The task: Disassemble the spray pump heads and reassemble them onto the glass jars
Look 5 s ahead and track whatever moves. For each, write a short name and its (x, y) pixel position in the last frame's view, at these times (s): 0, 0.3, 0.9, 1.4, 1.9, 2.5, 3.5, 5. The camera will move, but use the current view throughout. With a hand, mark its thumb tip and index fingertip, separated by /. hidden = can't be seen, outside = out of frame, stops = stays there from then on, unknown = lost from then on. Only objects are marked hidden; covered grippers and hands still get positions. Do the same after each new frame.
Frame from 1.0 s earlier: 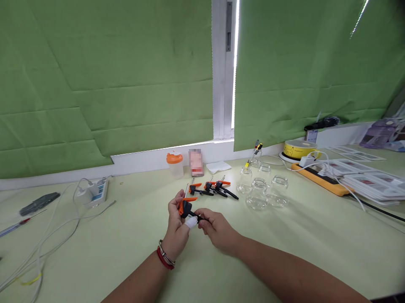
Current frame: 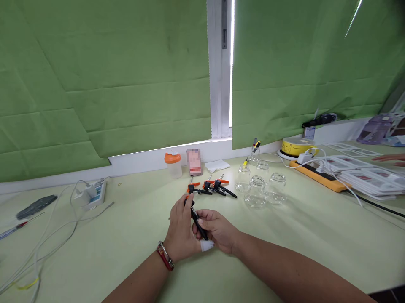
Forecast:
black and orange spray pump head: (195, 217) (196, 218) (188, 214) (192, 231) (192, 235) stops
left hand: (208, 238)/(194, 194) (206, 236)/(196, 197) (200, 228)/(189, 197) (193, 215)/(198, 213) (195, 217)/(201, 217) (198, 222)/(200, 224) (198, 224)/(201, 224) (196, 221)/(200, 224)
right hand: (196, 220)/(193, 221) (197, 220)/(193, 220) (212, 201)/(210, 200) (210, 213)/(210, 214) (201, 215)/(200, 214) (197, 231)/(195, 227) (198, 234)/(196, 227) (195, 236)/(199, 225)

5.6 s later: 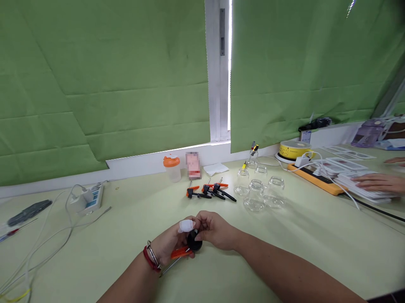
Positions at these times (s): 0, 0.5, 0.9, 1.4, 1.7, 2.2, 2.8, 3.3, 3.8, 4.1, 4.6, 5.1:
black and orange spray pump head: (192, 242) (193, 241) (193, 242) (193, 242) (192, 242) (192, 241) (187, 219) (186, 214) (180, 231) (166, 215) (163, 211) (172, 214)
black and orange spray pump head: (194, 193) (194, 193) (194, 193) (194, 193) (194, 193) (194, 193) (194, 193) (194, 193) (194, 193) (194, 193) (193, 194) (185, 200)
black and orange spray pump head: (210, 190) (210, 190) (210, 190) (210, 190) (210, 190) (210, 190) (210, 190) (210, 190) (210, 190) (210, 190) (203, 191) (201, 208)
black and orange spray pump head: (221, 189) (221, 189) (221, 189) (221, 189) (221, 189) (221, 189) (221, 189) (221, 189) (221, 189) (221, 189) (219, 192) (216, 204)
left hand: (196, 224)/(199, 229) (195, 223)/(199, 228) (195, 223)/(198, 230) (196, 224)/(199, 230) (195, 224)/(198, 230) (195, 221)/(198, 231) (174, 205)/(192, 207) (179, 208)/(183, 199) (188, 214)/(188, 219) (166, 203)/(165, 204) (163, 207)/(158, 203) (168, 210)/(169, 195)
right hand: (195, 242)/(199, 230) (195, 243)/(199, 230) (195, 242)/(199, 229) (196, 241)/(199, 230) (195, 241)/(198, 230) (194, 241)/(197, 230) (196, 220)/(201, 220) (206, 212)/(204, 214) (204, 212)/(202, 210) (204, 206)/(206, 191) (202, 203)/(197, 194) (205, 222)/(196, 214)

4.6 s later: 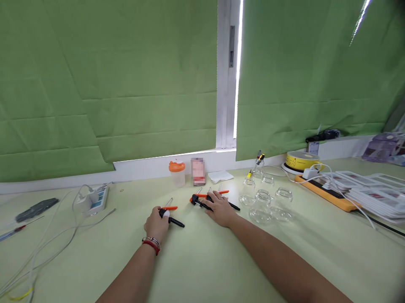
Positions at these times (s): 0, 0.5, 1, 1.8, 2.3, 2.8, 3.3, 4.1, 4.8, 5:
black and orange spray pump head: (167, 216) (177, 222) (175, 213) (186, 208) (190, 215) (187, 211) (184, 216) (176, 198) stops
black and orange spray pump head: (198, 201) (190, 207) (190, 210) (193, 222) (193, 229) (191, 218) (190, 217) (189, 196) stops
black and orange spray pump head: (209, 199) (208, 216) (211, 213) (209, 211) (206, 216) (202, 211) (202, 211) (204, 211) stops
black and orange spray pump head: (226, 200) (223, 213) (228, 209) (223, 204) (218, 205) (216, 201) (217, 204) (218, 210) (216, 203) (206, 198)
clear glass jar: (260, 207) (260, 207) (260, 207) (260, 207) (260, 207) (260, 207) (260, 207) (260, 207) (250, 210) (248, 210)
left hand: (167, 212)/(162, 208) (172, 216)/(174, 201) (184, 217)/(197, 207) (183, 233)/(189, 209) (190, 244)/(193, 218) (188, 233)/(190, 215) (184, 229)/(183, 213) (215, 223)/(215, 216) (213, 222)/(219, 208) (207, 218)/(209, 202)
right hand: (207, 211)/(201, 201) (209, 231)/(200, 222) (213, 229)/(204, 209) (216, 241)/(205, 216) (216, 248)/(203, 222) (211, 239)/(199, 215) (209, 236)/(199, 213) (253, 203)/(268, 185) (248, 221)/(250, 203) (248, 224)/(248, 205)

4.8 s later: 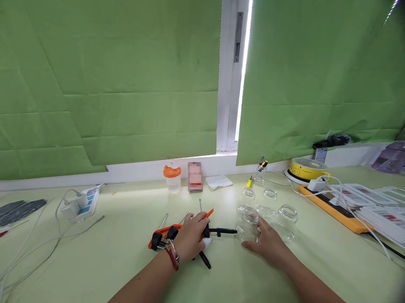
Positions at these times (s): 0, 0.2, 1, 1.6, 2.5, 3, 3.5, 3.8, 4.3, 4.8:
black and orange spray pump head: (209, 230) (199, 226) (180, 222) (191, 237) (191, 238) (191, 238) stops
clear glass jar: (247, 226) (245, 226) (229, 222) (215, 233) (215, 234) (216, 236) stops
left hand: (207, 241)/(214, 225) (199, 238)/(203, 219) (181, 231)/(182, 216) (193, 249)/(193, 229) (193, 248)/(193, 230) (193, 248)/(192, 229) stops
right hand: (245, 241)/(248, 218) (245, 244)/(246, 220) (243, 207)/(236, 208) (230, 219)/(224, 214) (227, 243)/(219, 218) (224, 229)/(218, 220) (226, 237)/(217, 220) (228, 223)/(217, 233) (223, 238)/(218, 219) (225, 226)/(219, 233)

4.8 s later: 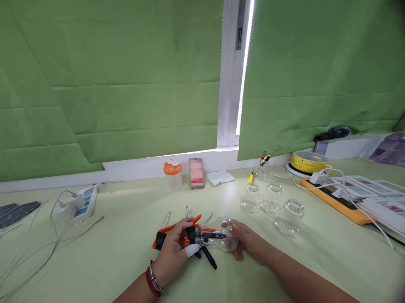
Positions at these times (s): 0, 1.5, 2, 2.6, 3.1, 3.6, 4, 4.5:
black and orange spray pump head: (161, 240) hidden hidden (149, 233) stops
black and orange spray pump head: (207, 253) (193, 245) (185, 227) (178, 211) stops
black and orange spray pump head: (194, 235) (185, 225) (186, 226) (187, 228) (194, 235) (198, 241) stops
clear glass jar: (219, 235) (210, 220) (211, 221) (211, 224) (218, 231) (221, 239) stops
left hand: (199, 246)/(195, 227) (191, 233)/(184, 218) (192, 235)/(185, 218) (192, 237)/(186, 220) (199, 245)/(193, 227) (205, 254)/(197, 239) stops
right hand: (231, 224)/(224, 230) (195, 280)/(182, 250) unknown

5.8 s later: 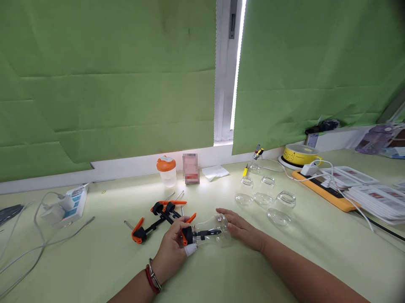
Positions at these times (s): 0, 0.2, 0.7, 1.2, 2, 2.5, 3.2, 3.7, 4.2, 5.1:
black and orange spray pump head: (191, 235) (192, 235) (193, 236) (191, 234) (191, 234) (192, 229) (189, 241) (190, 243) (189, 240) (187, 238)
clear glass jar: (214, 231) (214, 231) (215, 233) (213, 231) (214, 230) (215, 227) (214, 243) (215, 243) (214, 238) (211, 236)
left hand: (198, 246)/(192, 230) (199, 246)/(192, 229) (199, 247)/(193, 232) (197, 245)/(192, 229) (199, 246)/(192, 230) (199, 242)/(184, 215) (185, 222)/(193, 234) (187, 223)/(189, 238) (186, 222)/(188, 239) (182, 221)/(186, 236)
right hand: (226, 226)/(214, 218) (227, 225)/(214, 217) (226, 219)/(215, 224) (227, 243)/(217, 214) (225, 233)/(216, 215) (228, 227)/(219, 218) (222, 275)/(219, 222) (222, 262)/(215, 226) (225, 250)/(218, 209) (222, 262)/(216, 219)

